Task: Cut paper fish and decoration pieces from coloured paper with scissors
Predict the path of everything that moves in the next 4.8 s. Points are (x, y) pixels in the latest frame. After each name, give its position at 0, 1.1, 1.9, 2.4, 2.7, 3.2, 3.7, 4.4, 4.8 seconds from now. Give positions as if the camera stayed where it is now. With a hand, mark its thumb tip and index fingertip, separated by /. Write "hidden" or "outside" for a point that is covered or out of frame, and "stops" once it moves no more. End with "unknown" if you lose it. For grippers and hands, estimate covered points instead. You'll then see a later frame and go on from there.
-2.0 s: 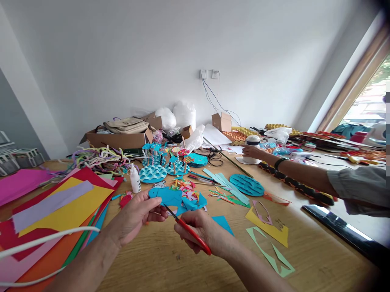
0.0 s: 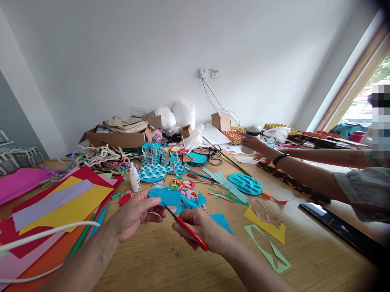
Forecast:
right hand: (172, 224)/(185, 237) (175, 213)/(182, 236) (178, 215)/(178, 237) (174, 216)/(177, 236) (174, 217)/(177, 238) (176, 218)/(177, 239) (176, 218)/(178, 240) (174, 217)/(178, 239) (173, 217)/(178, 236)

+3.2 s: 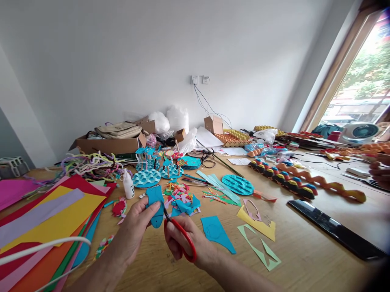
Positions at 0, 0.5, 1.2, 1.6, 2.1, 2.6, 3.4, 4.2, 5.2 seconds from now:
right hand: (169, 223)/(171, 244) (169, 223)/(172, 244) (167, 221)/(172, 244) (166, 221)/(171, 241) (166, 222)/(171, 242) (162, 221)/(170, 237) stops

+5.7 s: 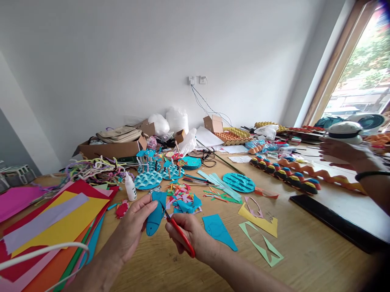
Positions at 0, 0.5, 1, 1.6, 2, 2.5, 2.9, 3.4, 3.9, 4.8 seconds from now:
red-handled scissors: (177, 227) (178, 227) (178, 227) (183, 236) stops
blue paper fish: (156, 213) (158, 214) (157, 215) (167, 214) (169, 213) (171, 212) (172, 211) (173, 212) (172, 213) (169, 218)
right hand: (164, 225)/(172, 237) (164, 222)/(173, 236) (163, 223)/(172, 237) (164, 222)/(169, 240) (166, 222)/(169, 240) (166, 220)/(168, 241) (169, 220)/(167, 237) (169, 221)/(163, 235) (167, 221)/(165, 235) (163, 223)/(168, 239)

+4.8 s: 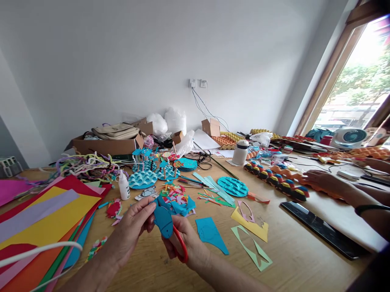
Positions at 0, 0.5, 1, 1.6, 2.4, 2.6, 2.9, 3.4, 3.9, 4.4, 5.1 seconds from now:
red-handled scissors: (177, 238) (177, 236) (173, 232) (169, 234) (166, 196) (174, 188) (152, 218) (142, 230) (143, 231) (159, 211) (182, 183)
blue paper fish: (163, 218) (163, 223) (159, 227) (146, 237) (142, 227) (151, 200) (121, 182) (133, 185) (137, 186) (136, 187) (146, 202)
left hand: (159, 203)/(158, 210) (159, 206)/(159, 209) (158, 205)/(155, 213) (153, 210)/(151, 218) (152, 205)/(150, 211) (151, 198)/(152, 197) (132, 185)/(131, 185) (136, 188)/(136, 188) (140, 189)/(139, 192) (139, 191)/(135, 193) (149, 204)/(149, 200)
right hand: (157, 223)/(160, 240) (157, 222)/(154, 239) (155, 225)/(164, 240) (158, 226)/(163, 245) (154, 206)/(160, 201) (161, 190)/(168, 188) (150, 221)/(152, 215) (141, 228)/(144, 224) (145, 235)/(148, 226) unknown

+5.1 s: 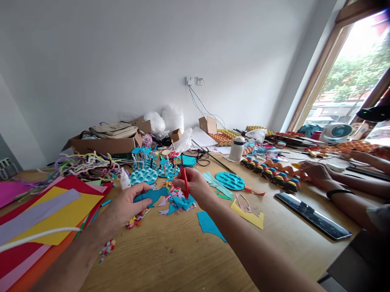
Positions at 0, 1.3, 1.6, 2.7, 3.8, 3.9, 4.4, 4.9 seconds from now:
red-handled scissors: (184, 178) (176, 192) (176, 193) (163, 236) (165, 234) (166, 235) (168, 235) (171, 234)
blue paper fish: (151, 196) (143, 190) (142, 194) (133, 202) (136, 203) (137, 203) (137, 202) (140, 197)
left hand: (155, 199)/(153, 195) (157, 193)/(153, 205) (157, 196)/(153, 209) (155, 196)/(158, 197) (156, 198)/(160, 198) (156, 198)/(161, 199) (158, 196)/(162, 200) (158, 195)/(161, 195)
right hand: (173, 181)/(176, 182) (160, 197)/(167, 192) (160, 196)/(168, 193) (154, 219)/(151, 238) (157, 222)/(152, 240) (157, 222)/(154, 242) (159, 223)/(151, 240) (160, 225)/(161, 245)

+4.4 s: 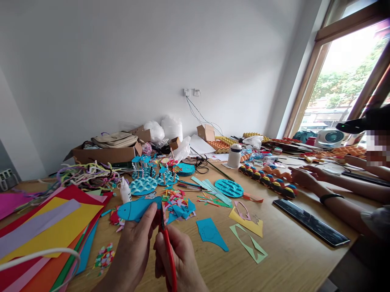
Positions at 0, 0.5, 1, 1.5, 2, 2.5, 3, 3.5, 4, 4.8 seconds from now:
red-handled scissors: (167, 242) (170, 241) (172, 242) (172, 244) (171, 246) (188, 250) (188, 207) (181, 213) (182, 206) (185, 234)
blue paper fish: (138, 210) (141, 206) (142, 203) (143, 201) (141, 200) (143, 205) (154, 207) (158, 230) (151, 233) (153, 232)
left hand: (157, 204)/(161, 208) (158, 203)/(161, 203) (159, 205)/(162, 209) (158, 204)/(159, 210) (158, 203)/(156, 206) (156, 212)/(159, 212) (168, 209)/(168, 209) (162, 213)/(165, 208) (166, 214)/(161, 222) (160, 208)/(159, 211)
right hand: (159, 230)/(151, 248) (160, 232)/(161, 253) (160, 237)/(169, 254) (161, 239)/(169, 255) (161, 243)/(169, 258) (178, 254)/(190, 266) (173, 218)/(179, 209) (178, 218)/(181, 216) (173, 211)/(179, 215) (175, 235)/(185, 246)

